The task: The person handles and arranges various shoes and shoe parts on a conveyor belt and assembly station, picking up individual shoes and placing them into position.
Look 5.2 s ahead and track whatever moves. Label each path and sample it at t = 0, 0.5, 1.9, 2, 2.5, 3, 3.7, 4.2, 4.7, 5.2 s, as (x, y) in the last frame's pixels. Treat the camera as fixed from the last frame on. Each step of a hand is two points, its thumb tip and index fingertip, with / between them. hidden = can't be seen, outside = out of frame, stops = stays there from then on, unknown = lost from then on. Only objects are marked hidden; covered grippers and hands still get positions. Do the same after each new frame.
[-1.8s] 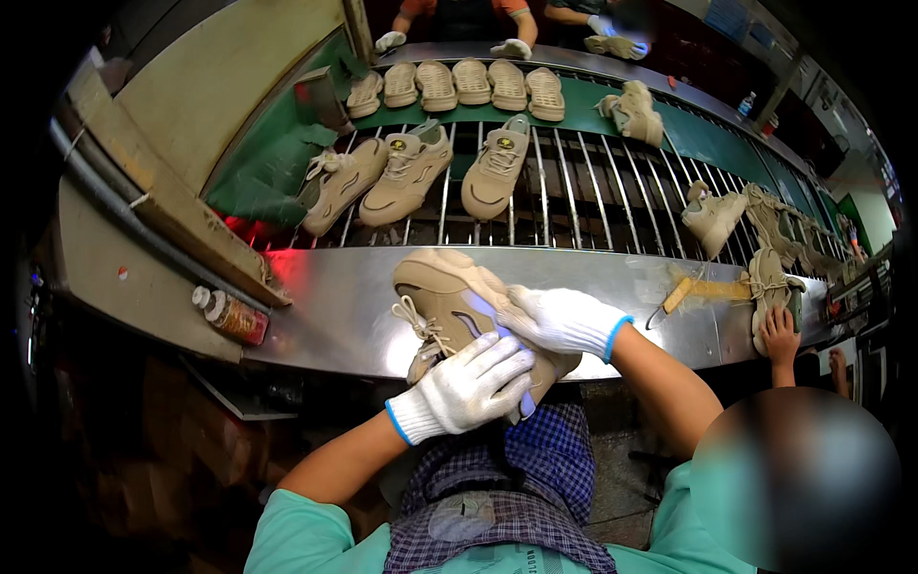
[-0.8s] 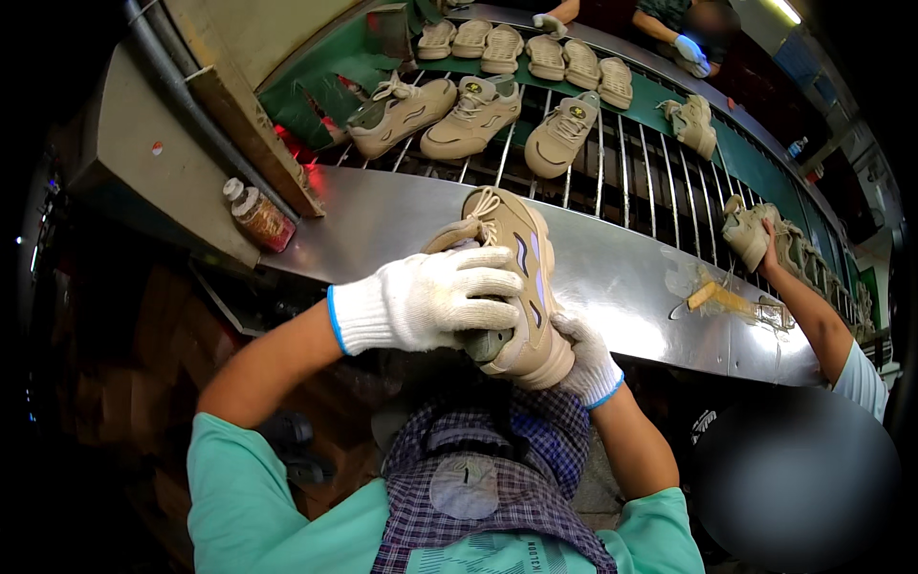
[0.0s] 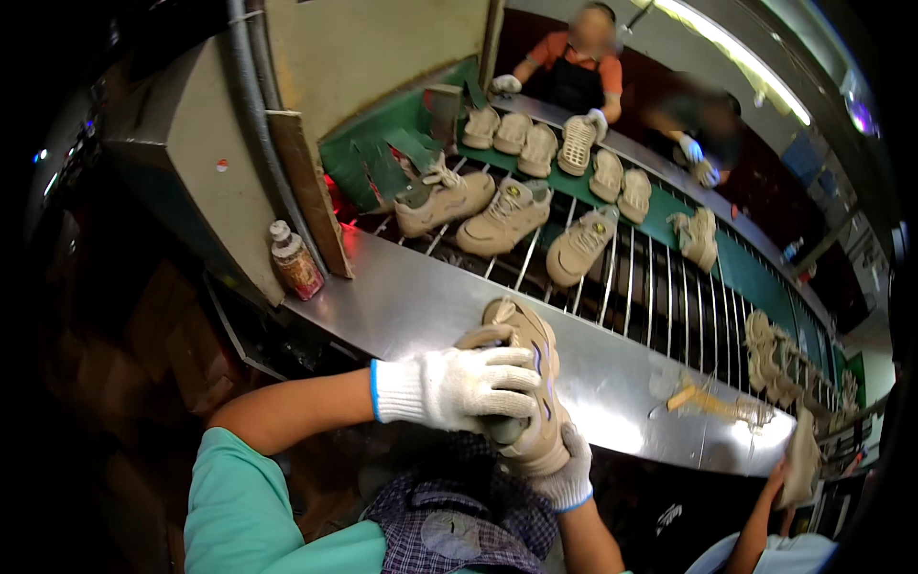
beige sneaker with sole: (524, 385) (691, 304) stops
beige laced shoe upper: (445, 201) (445, 201) (445, 201) (445, 201) (445, 201) (445, 201) (445, 201) (445, 201) (443, 200) (490, 201)
beige waffle-grid sole: (512, 132) (512, 132) (512, 132) (478, 131) (474, 127) (472, 200) (506, 325) (506, 325) (480, 292) (447, 285)
beige waffle-grid sole: (480, 128) (480, 128) (480, 128) (483, 146) (493, 139) (502, 218) (479, 366) stops
left hand: (485, 426)/(530, 411) (421, 322)/(412, 299) (474, 172)/(479, 148) (472, 168)/(482, 147) (480, 162)/(477, 146) (464, 273)/(470, 234) (444, 248)/(432, 224) (384, 197)/(353, 204) (414, 199)/(415, 196) (430, 216)/(435, 191)
right hand: (570, 419)/(531, 401) (714, 319)/(712, 323) (513, 303)/(513, 292) (512, 303)/(511, 292) (508, 291)/(505, 284) (521, 276)/(520, 268) (550, 394)/(556, 377) (536, 385)/(541, 370) (491, 328)/(511, 310) (541, 302)/(527, 285)

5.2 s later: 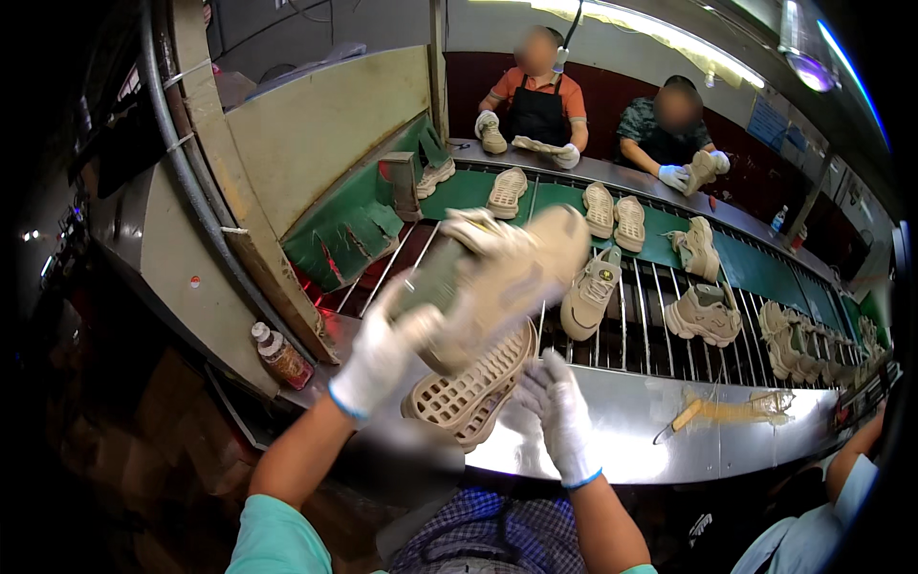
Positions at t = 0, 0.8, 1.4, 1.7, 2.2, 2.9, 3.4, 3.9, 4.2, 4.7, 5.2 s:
beige laced shoe upper: (495, 287) (562, 516) (550, 524) (559, 526) (570, 534) (530, 546) (528, 543) (535, 536) (549, 541) (566, 545) (561, 548)
beige waffle-grid sole: (466, 380) (549, 384) (543, 413) (563, 413) (544, 466) (531, 481) (533, 480) (538, 484) (497, 541) (567, 500) (565, 502)
beige waffle-grid sole: (478, 416) (478, 416) (395, 363) (374, 358) stops
left hand: (435, 315)/(433, 280) (506, 473)/(534, 438) (403, 430)/(394, 393) (608, 375)/(598, 344) (572, 428)/(580, 403) (524, 535)/(545, 473) (522, 535)/(540, 476) (531, 532)/(548, 473) (548, 519)/(577, 483) (530, 519)/(556, 484) (528, 528)/(558, 497)
right hand: (563, 375)/(544, 353) (593, 512)/(558, 502) (581, 524)/(554, 514) (587, 536)/(575, 526) (592, 522)/(569, 518) (542, 538)/(518, 535) (549, 535)/(521, 533) (560, 533)/(527, 527) (568, 531)/(534, 525) (587, 531)/(557, 519) (589, 536)/(561, 522)

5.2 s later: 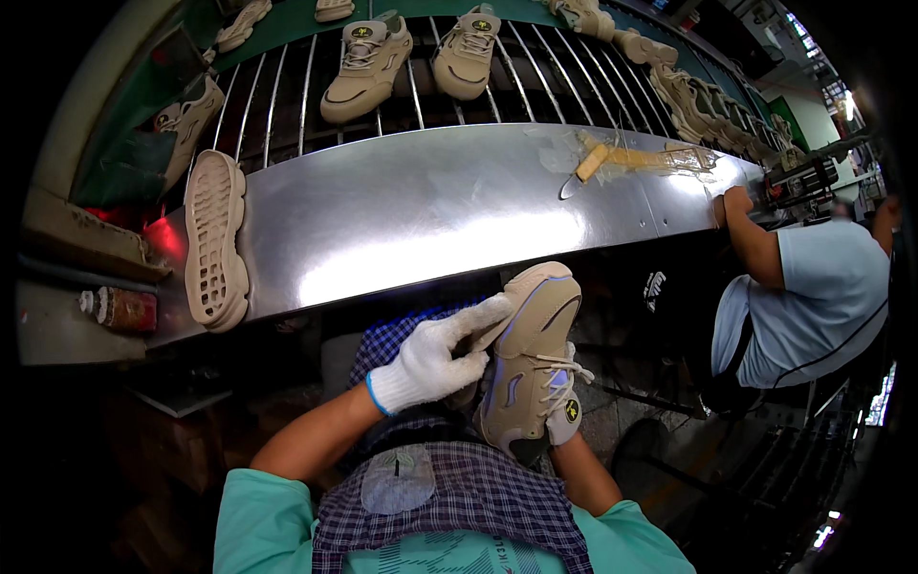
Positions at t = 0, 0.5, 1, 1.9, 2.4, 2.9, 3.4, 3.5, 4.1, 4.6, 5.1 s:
beige laced shoe upper: (529, 366) (534, 368) (528, 361) (531, 370) (489, 342) (460, 332) (397, 364) (396, 360) (396, 361) (395, 371) (399, 378)
beige waffle-grid sole: (509, 304) (518, 307) (508, 300) (513, 308) (441, 327) (416, 319) (456, 315) (453, 318) (480, 358) (473, 358) (474, 385)
left hand: (478, 358)/(498, 305) (487, 357)/(506, 306) (489, 333)/(500, 271) (487, 373)/(502, 317) (446, 275)/(455, 227) (410, 300)/(400, 211) (395, 321)/(389, 244) (394, 318)/(389, 247) (392, 317)/(388, 250) (402, 283)/(402, 249) (423, 259)/(403, 265)
right hand: (554, 340)/(514, 331) (561, 347)/(520, 337) (561, 348)/(521, 337) (558, 350)/(518, 337) (527, 321)/(487, 312) (488, 329)/(453, 313) (477, 395)/(461, 331) (461, 347)/(447, 292) (431, 274)/(424, 242) (455, 356)/(456, 280) (443, 318)/(438, 260)

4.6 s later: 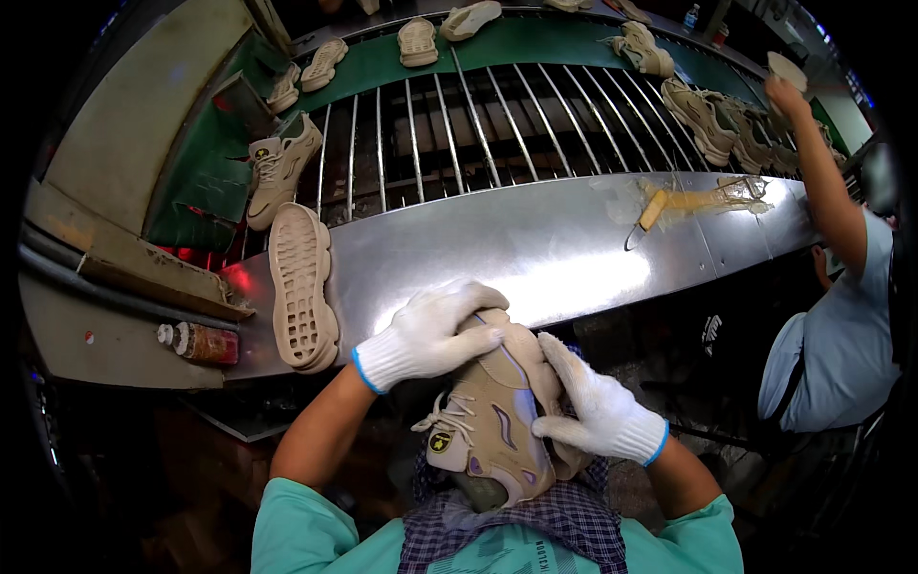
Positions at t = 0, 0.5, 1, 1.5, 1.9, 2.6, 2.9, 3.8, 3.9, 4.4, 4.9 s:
beige laced shoe upper: (491, 420) (493, 426) (497, 426) (490, 413) (509, 442) (506, 428) (482, 386) (473, 394) (486, 387) (483, 398) (521, 363)
beige waffle-grid sole: (552, 402) (560, 427) (532, 378) (545, 392) (571, 441) (551, 366) (522, 359) (549, 399) (560, 396) (544, 441) (544, 406)
left hand: (500, 340)/(496, 306) (519, 317)/(497, 321) (521, 321)/(501, 318) (450, 282)/(471, 276) (479, 303)/(499, 287) (420, 333)/(466, 328) (459, 389)/(460, 331) (471, 415)/(471, 347) (480, 418)/(480, 349) (480, 332)/(488, 344) (519, 447)/(494, 401)
right hand: (547, 406)/(549, 336) (536, 372)/(532, 317) (547, 426)/(523, 373) (526, 372)/(536, 317) (517, 360)/(520, 329) (550, 485)/(582, 363) (611, 371)/(553, 347) (588, 395)/(567, 380) (598, 388)/(579, 374) (566, 454)/(557, 426) (537, 446)/(555, 386)

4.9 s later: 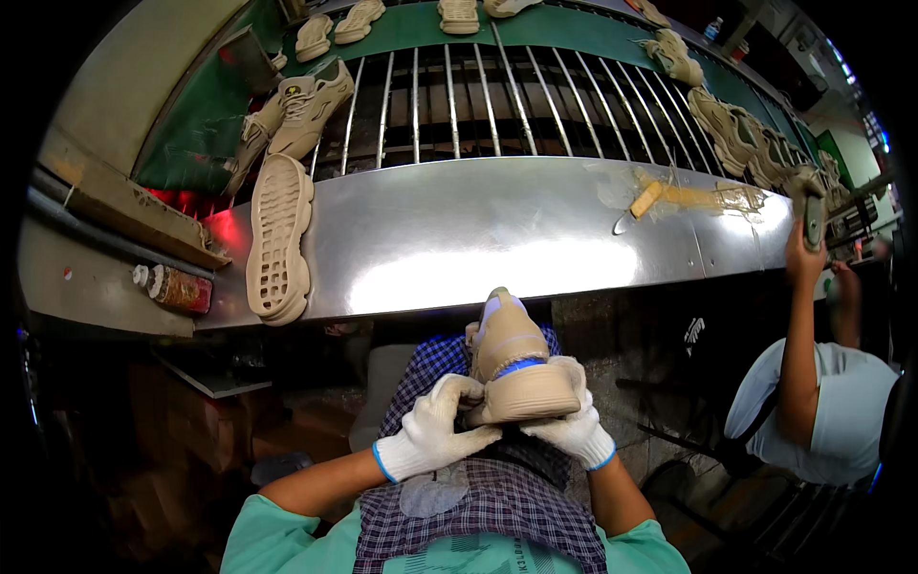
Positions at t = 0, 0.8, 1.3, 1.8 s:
beige waffle-grid sole: (528, 393) (524, 391) (533, 377) (528, 354)
left hand: (497, 434)/(477, 380) (508, 422)/(477, 384) (506, 428)/(475, 372) (459, 363)/(458, 283)
right hand: (515, 434)/(542, 374) (514, 425)/(549, 367) (532, 410)/(544, 353) (518, 401)/(502, 355)

